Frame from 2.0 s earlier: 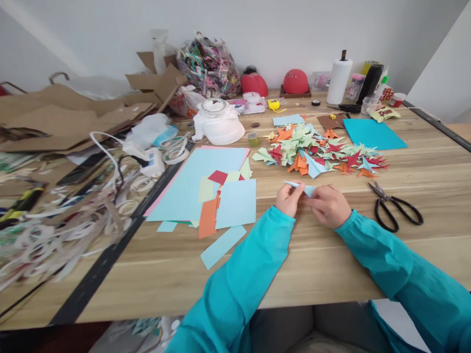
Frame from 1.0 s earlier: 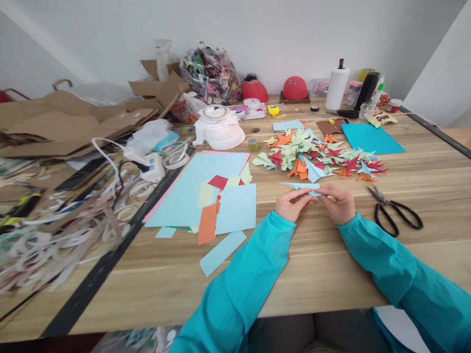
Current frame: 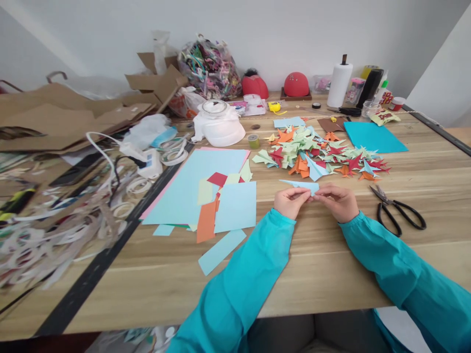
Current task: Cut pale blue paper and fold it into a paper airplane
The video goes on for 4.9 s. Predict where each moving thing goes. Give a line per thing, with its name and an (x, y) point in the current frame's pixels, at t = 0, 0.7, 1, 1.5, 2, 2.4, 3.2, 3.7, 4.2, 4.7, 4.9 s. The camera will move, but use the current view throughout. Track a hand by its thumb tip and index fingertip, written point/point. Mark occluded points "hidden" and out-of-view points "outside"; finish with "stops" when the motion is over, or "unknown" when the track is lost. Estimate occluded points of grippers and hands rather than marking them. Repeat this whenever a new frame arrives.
left hand: (315, 192)/(312, 191) (317, 195)/(313, 192) (317, 193)/(311, 192) (317, 194)/(311, 192) (318, 194)/(311, 193) (319, 195)/(312, 194) (316, 195)/(307, 191) (319, 197)/(311, 194) (318, 195)/(311, 194) (301, 183)/(292, 178) (305, 187)/(300, 185)
right hand: (315, 198)/(315, 195) (315, 194)/(317, 194) (317, 192)/(317, 192) (317, 193)/(319, 191) (317, 194)/(319, 189) (316, 194)/(316, 189) (318, 194)/(313, 183) (316, 196)/(313, 187) (316, 195)/(313, 187) (328, 186)/(325, 183) (328, 184)/(325, 180)

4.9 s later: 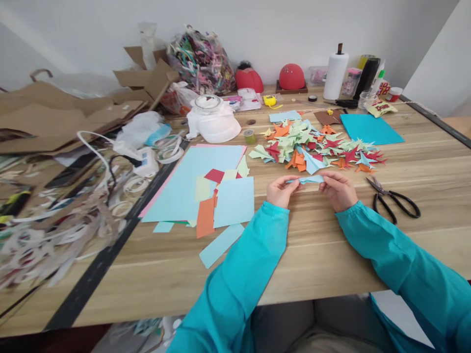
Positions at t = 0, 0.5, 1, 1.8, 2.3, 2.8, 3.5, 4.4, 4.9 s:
pale blue paper airplane: (308, 179) (317, 176) (321, 177) (325, 183) (321, 179) (318, 185) (315, 193) (311, 207) (314, 196)
left hand: (301, 180)/(296, 178) (308, 186)/(303, 186) (312, 189)/(308, 188) (322, 197)/(315, 195) (316, 193)/(309, 188) (316, 193)/(308, 191) (310, 185)/(305, 187) (312, 194)/(311, 189) (301, 179)/(307, 180)
right hand: (324, 176)/(322, 172) (311, 186)/(310, 188) (312, 187)/(315, 189) (318, 194)/(320, 193) (316, 193)/(315, 186) (316, 197)/(314, 189) (320, 203)/(310, 199) (322, 214)/(316, 209) (325, 206)/(318, 203)

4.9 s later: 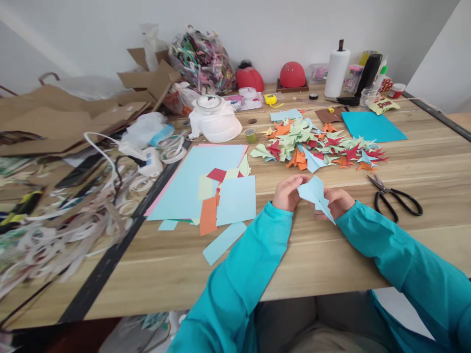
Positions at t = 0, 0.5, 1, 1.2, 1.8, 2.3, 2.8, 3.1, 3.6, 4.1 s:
pale blue paper airplane: (315, 194) (316, 189) (314, 195) (314, 196) (333, 181) (326, 182) (325, 187) (323, 185) (319, 183) (327, 168)
left hand: (302, 177)/(308, 178) (309, 185)/(304, 185) (307, 186)/(303, 192) (306, 187)/(301, 194) (306, 187)/(304, 194) (310, 189)/(307, 190) (314, 195)/(312, 194) (314, 192)/(313, 187) (308, 189)/(310, 187) (297, 181)/(295, 177)
right hand: (326, 204)/(319, 201) (323, 200)/(311, 194) (323, 202)/(312, 195) (323, 201)/(315, 196) (338, 185)/(334, 182) (328, 189)/(327, 187) (316, 195)/(318, 188) (315, 192)/(317, 187) (323, 184)/(327, 183) (330, 169)/(332, 172)

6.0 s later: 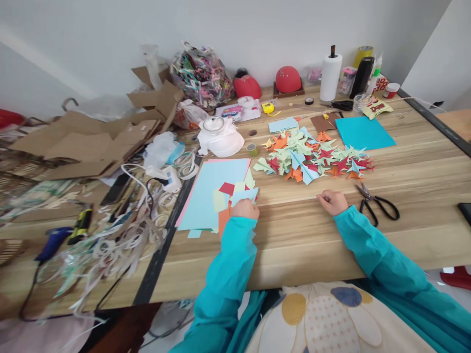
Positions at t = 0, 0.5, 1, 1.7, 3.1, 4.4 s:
pale blue paper square: (243, 200) (305, 215) (308, 206) (299, 205) (300, 201) (296, 202)
left hand: (252, 206)/(251, 207) (289, 207)/(289, 208) (301, 204)/(301, 202) (294, 203)/(295, 203) (293, 202)/(294, 197) (291, 205)/(296, 198)
right hand: (318, 197)/(325, 205) (320, 193)/(324, 203) (321, 192)/(319, 190) (316, 196)/(321, 202) unknown

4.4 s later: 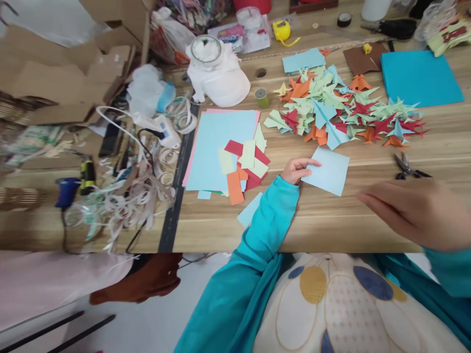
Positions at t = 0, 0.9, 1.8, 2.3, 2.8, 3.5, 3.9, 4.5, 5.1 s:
left hand: (315, 174)/(320, 165) (313, 188)/(319, 184) (325, 190)/(326, 185) (319, 183)/(323, 173) (324, 186)/(325, 174) (332, 196)/(328, 178) stops
right hand: (369, 219)/(359, 210) (349, 183)/(338, 180) (353, 181)/(345, 183) (340, 183)/(340, 184) (339, 174)/(341, 180) (340, 173)/(342, 177) stops

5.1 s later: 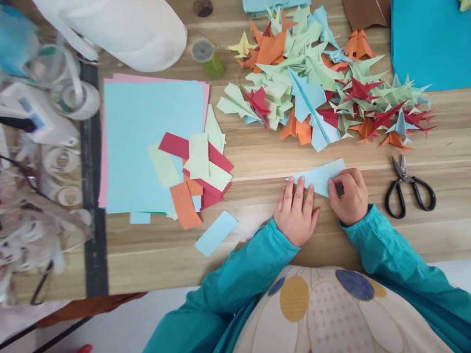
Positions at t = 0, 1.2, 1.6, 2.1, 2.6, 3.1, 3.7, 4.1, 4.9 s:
left hand: (318, 211)/(313, 186) (318, 212)/(309, 188) (316, 209)/(309, 182) stops
right hand: (332, 182)/(333, 186) (328, 184)/(324, 170) stops

